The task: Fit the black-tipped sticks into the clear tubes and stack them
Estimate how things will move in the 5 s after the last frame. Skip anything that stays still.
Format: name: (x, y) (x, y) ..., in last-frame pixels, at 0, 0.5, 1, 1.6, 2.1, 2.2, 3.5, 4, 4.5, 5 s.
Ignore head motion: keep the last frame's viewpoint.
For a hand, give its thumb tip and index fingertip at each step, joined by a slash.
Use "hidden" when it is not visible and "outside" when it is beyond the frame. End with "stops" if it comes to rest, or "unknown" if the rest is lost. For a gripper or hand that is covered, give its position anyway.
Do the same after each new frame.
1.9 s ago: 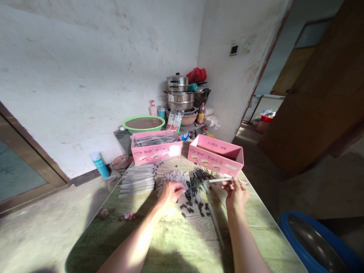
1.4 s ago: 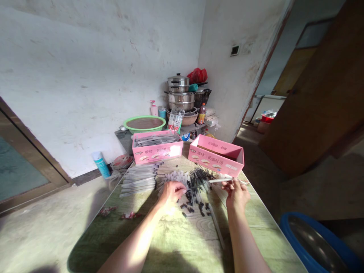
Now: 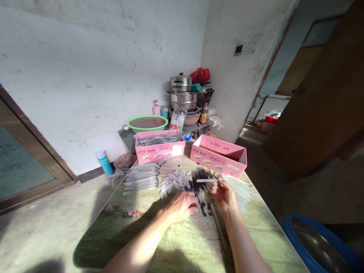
clear plastic tube: (208, 180) (200, 182) (200, 182) (199, 182) (199, 183) (200, 183) (199, 183) (198, 184) (199, 185) (193, 186)
left hand: (197, 208)/(199, 212) (186, 182)/(184, 181) (188, 183)/(185, 182) (189, 184)/(185, 183) (188, 180)/(185, 188) (189, 181)/(185, 189) (189, 180)/(186, 189) (189, 181)/(185, 189) (191, 187)/(189, 188) (183, 178)/(182, 178)
right hand: (217, 179)/(219, 180) (213, 180)/(214, 181) (212, 180)/(213, 182) (210, 179)/(212, 184) (211, 178)/(213, 187) (211, 178)/(213, 188) (209, 180)/(212, 186) (209, 179)/(212, 187) (208, 179)/(210, 188) (200, 188)/(201, 192)

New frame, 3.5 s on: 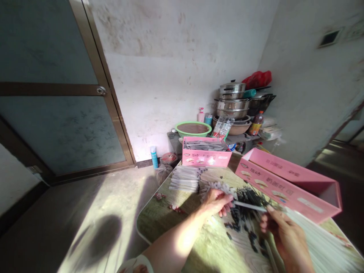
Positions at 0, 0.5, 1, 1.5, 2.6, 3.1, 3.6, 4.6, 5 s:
clear plastic tube: (250, 206) (249, 206) (250, 208) (242, 207) (267, 206) (257, 210) (251, 210) (252, 210) (209, 186)
left hand: (237, 198)/(231, 206) (237, 199)/(230, 206) (240, 207)/(235, 206) (230, 193)/(227, 193) (228, 212)/(223, 210) (238, 210)/(230, 208) (240, 212)/(232, 210) (237, 215)/(238, 214) (211, 191)/(213, 191)
right hand: (265, 208)/(268, 217) (265, 206)/(268, 218) (264, 205)/(265, 218) (251, 212)/(251, 218) (264, 209)/(264, 216) (252, 208)/(253, 209) (247, 210)/(247, 211) (242, 211)/(241, 213) (251, 208)/(248, 207)

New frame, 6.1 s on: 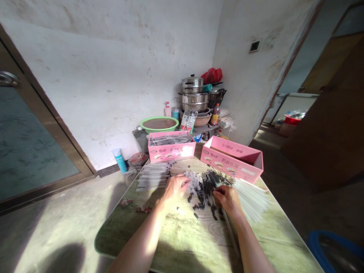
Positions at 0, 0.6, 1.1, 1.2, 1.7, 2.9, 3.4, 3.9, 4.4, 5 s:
clear plastic tube: (231, 234) (233, 233) (222, 208) (220, 203) (210, 196) (207, 185) (212, 184) (211, 183) (223, 182) (222, 181)
left hand: (187, 182)/(190, 182) (185, 184)/(188, 185) (190, 197)/(190, 198) (190, 201)/(189, 200) (190, 197)/(191, 194) (194, 188)/(192, 187) (196, 196)/(198, 196) (200, 197)/(200, 197) (183, 182)/(185, 184) (184, 183)/(184, 185)
right hand: (214, 192)/(215, 196) (224, 211)/(230, 213) (224, 188)/(227, 196) (225, 184)/(227, 192) (218, 183)/(217, 184) (220, 182)/(220, 184) (224, 181)/(225, 184) (224, 181)/(226, 184) (236, 180)/(236, 184) (236, 181)/(237, 184)

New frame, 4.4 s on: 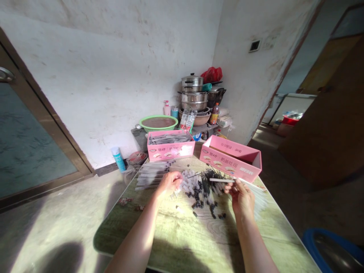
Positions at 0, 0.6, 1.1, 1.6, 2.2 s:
clear plastic tube: (222, 180) (222, 180) (205, 183) (214, 178) (209, 180)
thin black-tipped stick: (192, 176) (194, 180) (200, 183) hidden hidden
left hand: (182, 181)/(184, 183) (183, 182)/(183, 183) (192, 183)/(192, 182) (193, 194)/(198, 193) (197, 185)/(197, 183)
right hand: (235, 179)/(235, 183) (235, 180)/(236, 183) (216, 182)/(217, 184) (223, 181)/(225, 183) (222, 182)/(223, 183)

